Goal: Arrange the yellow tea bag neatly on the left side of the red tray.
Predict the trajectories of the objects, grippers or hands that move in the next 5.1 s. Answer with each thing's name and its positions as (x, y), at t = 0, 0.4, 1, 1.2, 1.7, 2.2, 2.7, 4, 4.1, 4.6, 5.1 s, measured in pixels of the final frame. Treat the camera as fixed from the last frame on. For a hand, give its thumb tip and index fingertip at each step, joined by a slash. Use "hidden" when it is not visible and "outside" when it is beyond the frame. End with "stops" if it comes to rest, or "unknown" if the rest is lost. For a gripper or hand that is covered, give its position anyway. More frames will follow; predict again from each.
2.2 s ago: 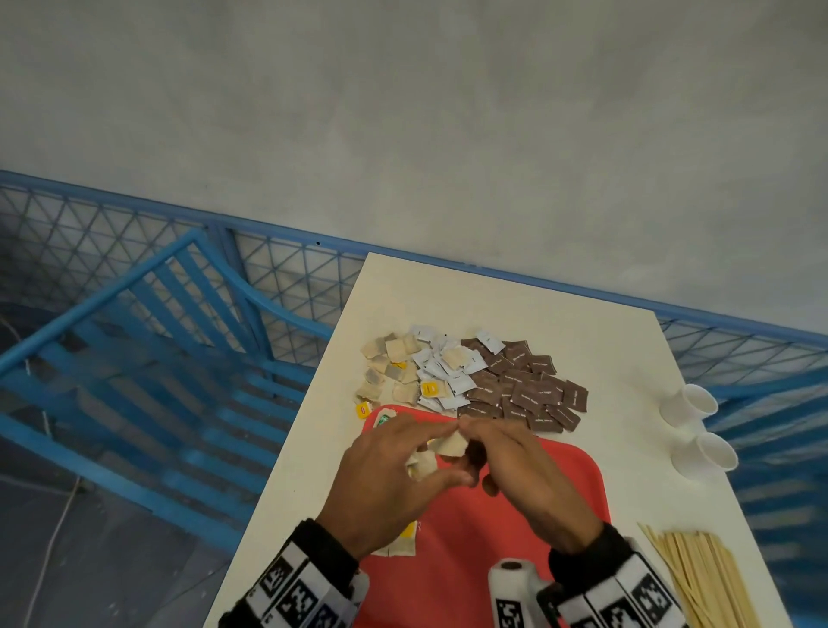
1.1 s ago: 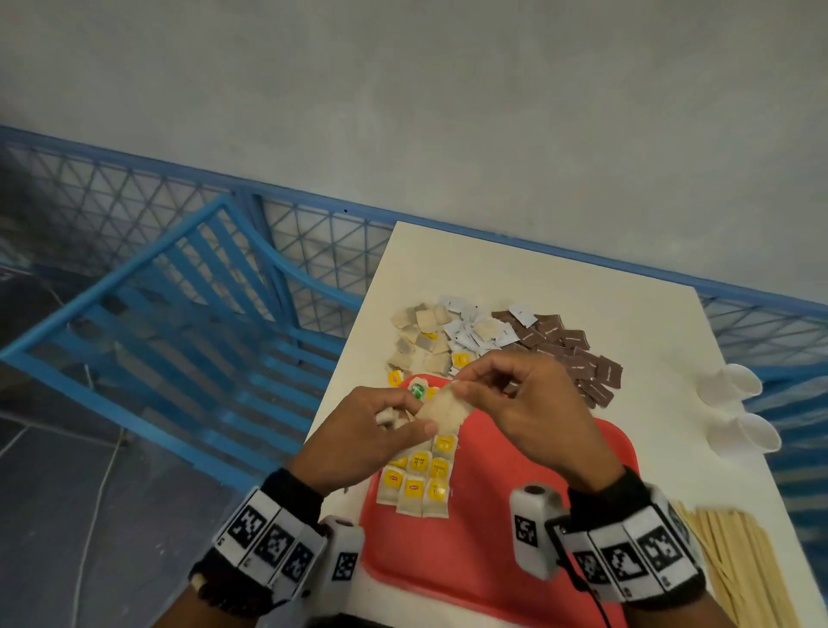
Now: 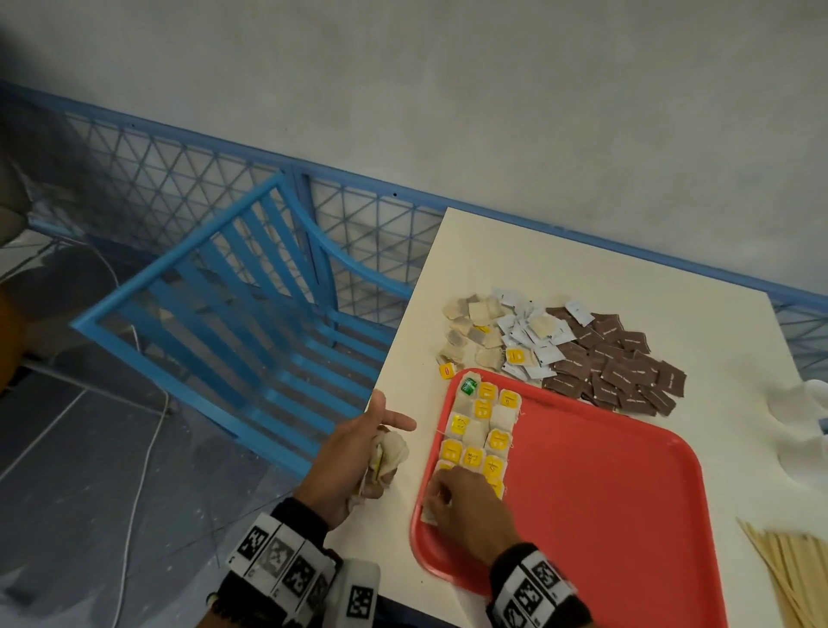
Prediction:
plain beige tea bag: hidden hidden (562, 407) (581, 402) (607, 398) (612, 390) (606, 363) (466, 548) (457, 539) (462, 511) (455, 512)
bunch of tea bags: (386, 460) (438, 452) (524, 449) (521, 428) (524, 376) (546, 424) (540, 373) (390, 422) (383, 427) (381, 453) (386, 449)
left hand: (381, 391)/(414, 428) (441, 376)/(476, 418) (568, 402)/(555, 423) (570, 441)/(560, 429) (575, 368)/(575, 356) (604, 394)/(584, 397) (601, 376)/(592, 359) (430, 412)/(430, 424) (422, 414)/(424, 427) (411, 399)/(421, 420) (397, 377)/(423, 410)
right hand: (434, 497)/(434, 504) (460, 430)/(464, 449) (566, 395)/(561, 408) (598, 383)/(591, 397) (614, 376)/(616, 390) (621, 389)/(603, 346) (604, 354)/(600, 364) (480, 528)/(471, 519) (470, 523)/(466, 516) (472, 491)/(467, 480) (455, 526)/(462, 531)

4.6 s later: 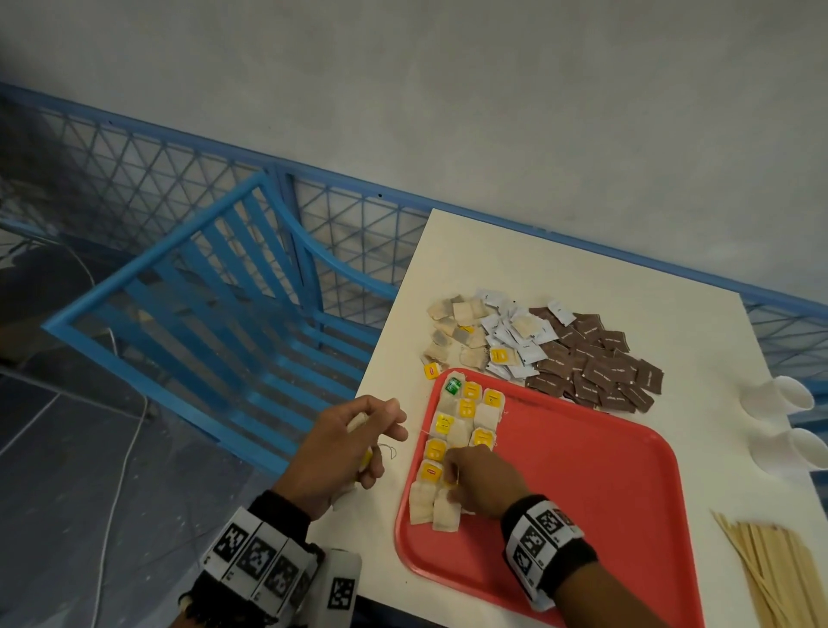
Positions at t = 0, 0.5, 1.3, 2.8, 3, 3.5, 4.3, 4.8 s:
tea bag with yellow and red tag: hidden hidden (480, 455) (546, 435) (496, 513) (475, 518) stops
tea bag with yellow TEA tag: hidden hidden hidden hidden hidden hidden (453, 480) (485, 462)
bunch of tea bags: (364, 453) (368, 449) (468, 435) (469, 433) (448, 437) (399, 445) (453, 448) (484, 434)
left hand: (394, 399)/(404, 419) (379, 377)/(406, 409) (461, 377)/(504, 420) (515, 429)/(509, 438) (448, 396)/(462, 418) (401, 373)/(431, 403) (460, 386)/(492, 434) (481, 384)/(497, 405)
right hand: (456, 490)/(451, 479) (439, 525)/(446, 530) (458, 472)/(489, 461) (548, 446)/(550, 449) (504, 524)/(511, 539) (472, 524)/(493, 529) (457, 443)/(471, 461) (485, 481)/(508, 461)

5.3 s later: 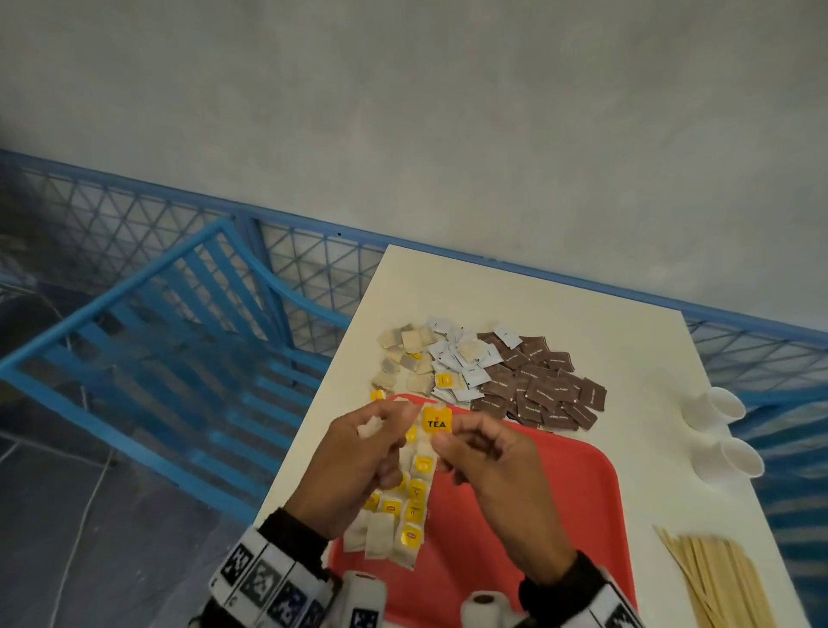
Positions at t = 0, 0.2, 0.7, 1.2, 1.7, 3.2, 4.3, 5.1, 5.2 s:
tea bag with yellow TEA tag: (436, 423) (430, 412) (397, 441) (350, 586) (349, 560) hidden (352, 559) stops
plain beige tea bag: hidden hidden hidden hidden hidden (464, 388) (369, 575) (371, 557) (370, 556)
bunch of tea bags: (371, 427) (377, 419) (356, 449) (266, 501) (269, 511) (415, 402) (288, 484) (295, 487) (294, 489)
left hand: (410, 406)/(420, 416) (424, 408)/(425, 419) (401, 455)/(392, 450) (305, 497)/(300, 501) (273, 453)/(299, 485) (464, 398)/(452, 411) (326, 471)/(327, 482) (336, 478)/(332, 490) (334, 479)/(332, 492)
right hand: (438, 441)/(440, 438) (435, 429)/(441, 401) (395, 434)/(400, 438) (376, 557)/(353, 573) (361, 537)/(364, 545) (463, 394)/(461, 382) (380, 571)/(389, 573) (370, 571)/(377, 557) (375, 569)/(378, 556)

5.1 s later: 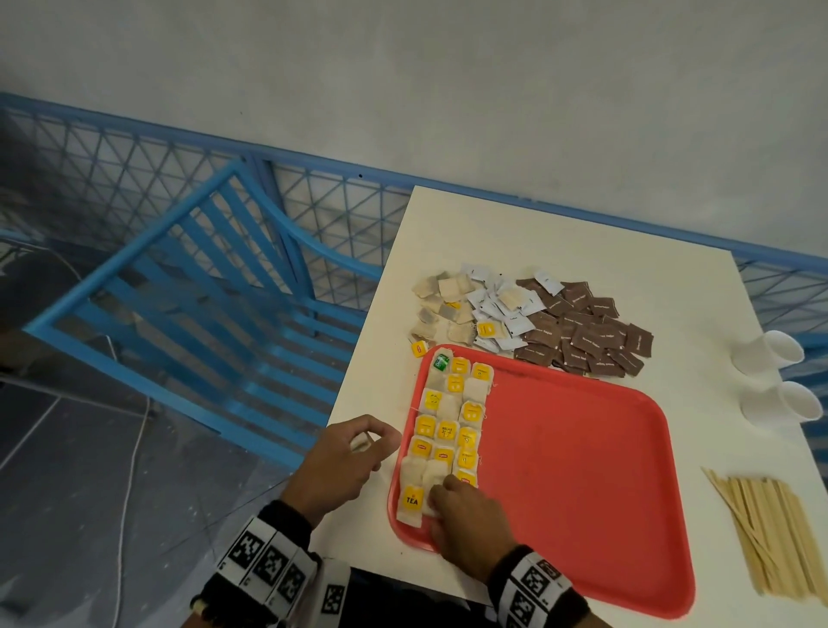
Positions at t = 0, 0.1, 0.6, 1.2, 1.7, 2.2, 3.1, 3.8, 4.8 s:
plain beige tea bag: hidden hidden hidden (431, 435) (451, 422) (515, 383) (495, 447) (460, 522) (459, 519)
yellow-tagged tea bag: hidden hidden hidden hidden hidden hidden hidden (403, 429) (546, 331)
bunch of tea bags: (361, 442) (360, 443) (359, 437) (424, 418) (438, 429) (474, 383) hidden hidden hidden
left hand: (400, 431)/(398, 443) (398, 432)/(398, 445) (396, 419)/(400, 435) (403, 369)/(465, 399) (451, 397)/(474, 399) (527, 384)/(514, 391) (462, 402)/(466, 410) (405, 381)/(441, 405) (559, 339)/(542, 319)
right hand: (430, 515)/(434, 501) (435, 513)/(435, 501) (431, 526)/(433, 521) (418, 464)/(427, 424) (468, 427)/(473, 431) (525, 358)/(513, 354) (504, 449)/(517, 464) (460, 496)/(493, 504) (560, 323)/(557, 316)

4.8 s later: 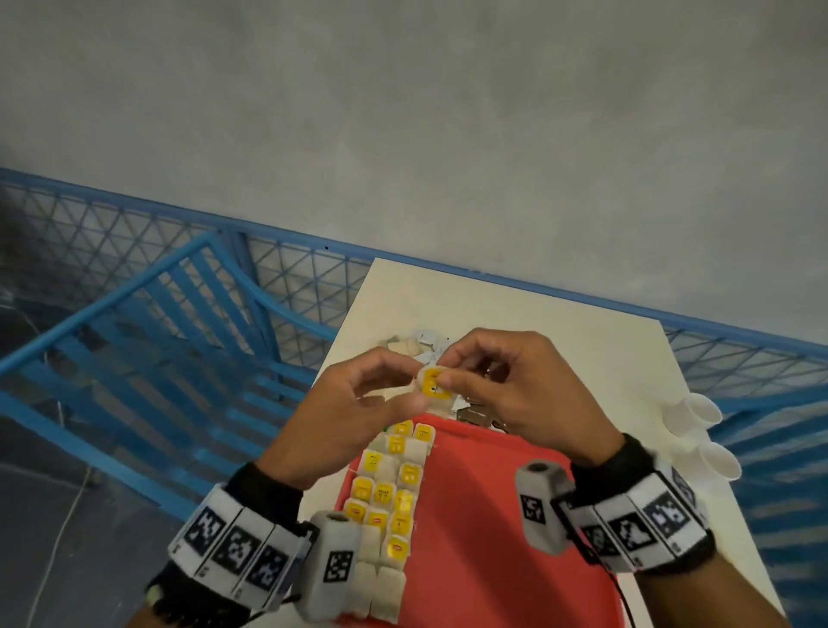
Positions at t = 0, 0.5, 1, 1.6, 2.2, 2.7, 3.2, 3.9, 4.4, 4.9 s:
yellow-tagged tea bag: (435, 386) (432, 368) (421, 377) (382, 414) (386, 418) stops
yellow-tagged tea bag: (366, 401) (366, 401) (366, 401) (366, 401) (366, 401) (366, 401) (376, 385) (347, 375) hidden hidden
yellow-tagged tea bag: (432, 390) (432, 390) (432, 390) (432, 390) (432, 390) (426, 390) (431, 377) (407, 371) hidden hidden
left hand: (434, 392)/(428, 375) (458, 378)/(436, 364) (419, 388)/(408, 377) (321, 471)/(319, 480) (319, 434)/(314, 444) (347, 380)/(351, 376) (377, 376)/(374, 375) (345, 369)/(344, 360) (358, 380)/(365, 381) (357, 372)/(363, 384)
right hand: (438, 378)/(438, 372) (442, 356)/(448, 354) (423, 370)/(423, 374) (389, 419)/(398, 413) (407, 402)/(403, 410) (430, 385)/(429, 383) (431, 376)/(437, 379) (409, 375)/(411, 363) (400, 372)/(391, 372) (405, 378)/(400, 371)

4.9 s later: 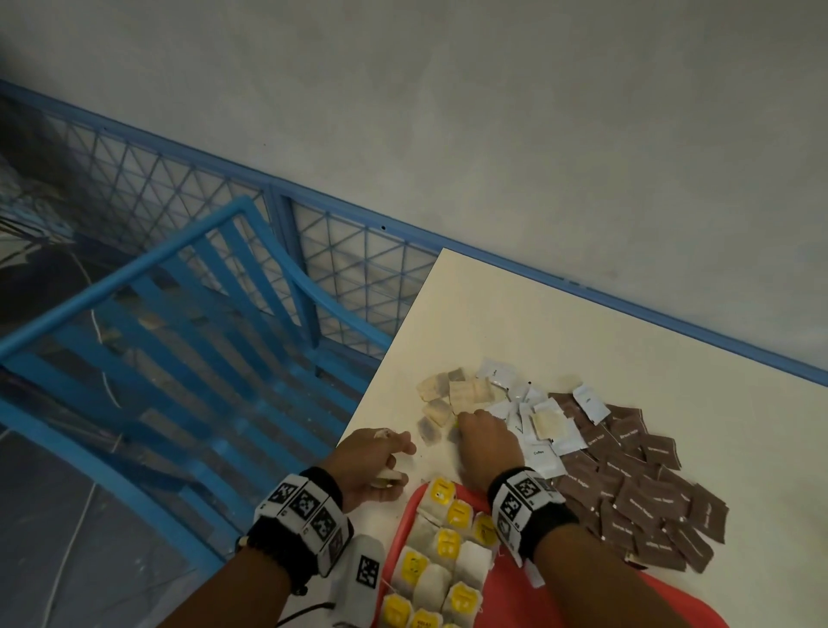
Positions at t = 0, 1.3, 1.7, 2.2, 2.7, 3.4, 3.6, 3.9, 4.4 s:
bunch of yellow-tagged tea bags: (386, 477) outside outside outside outside outside (503, 613) (529, 570) (447, 564)
beige tea bag with string: hidden hidden hidden outside outside outside outside outside (499, 606)
left hand: (408, 433)/(413, 453) (573, 574)/(622, 577) (579, 612)/(647, 620) (555, 622)/outside outside outside outside outside (546, 622)/(544, 623)
right hand: (469, 439)/(463, 426) outside outside outside outside outside/(637, 624) outside outside/(636, 561) (590, 620)/(568, 620)

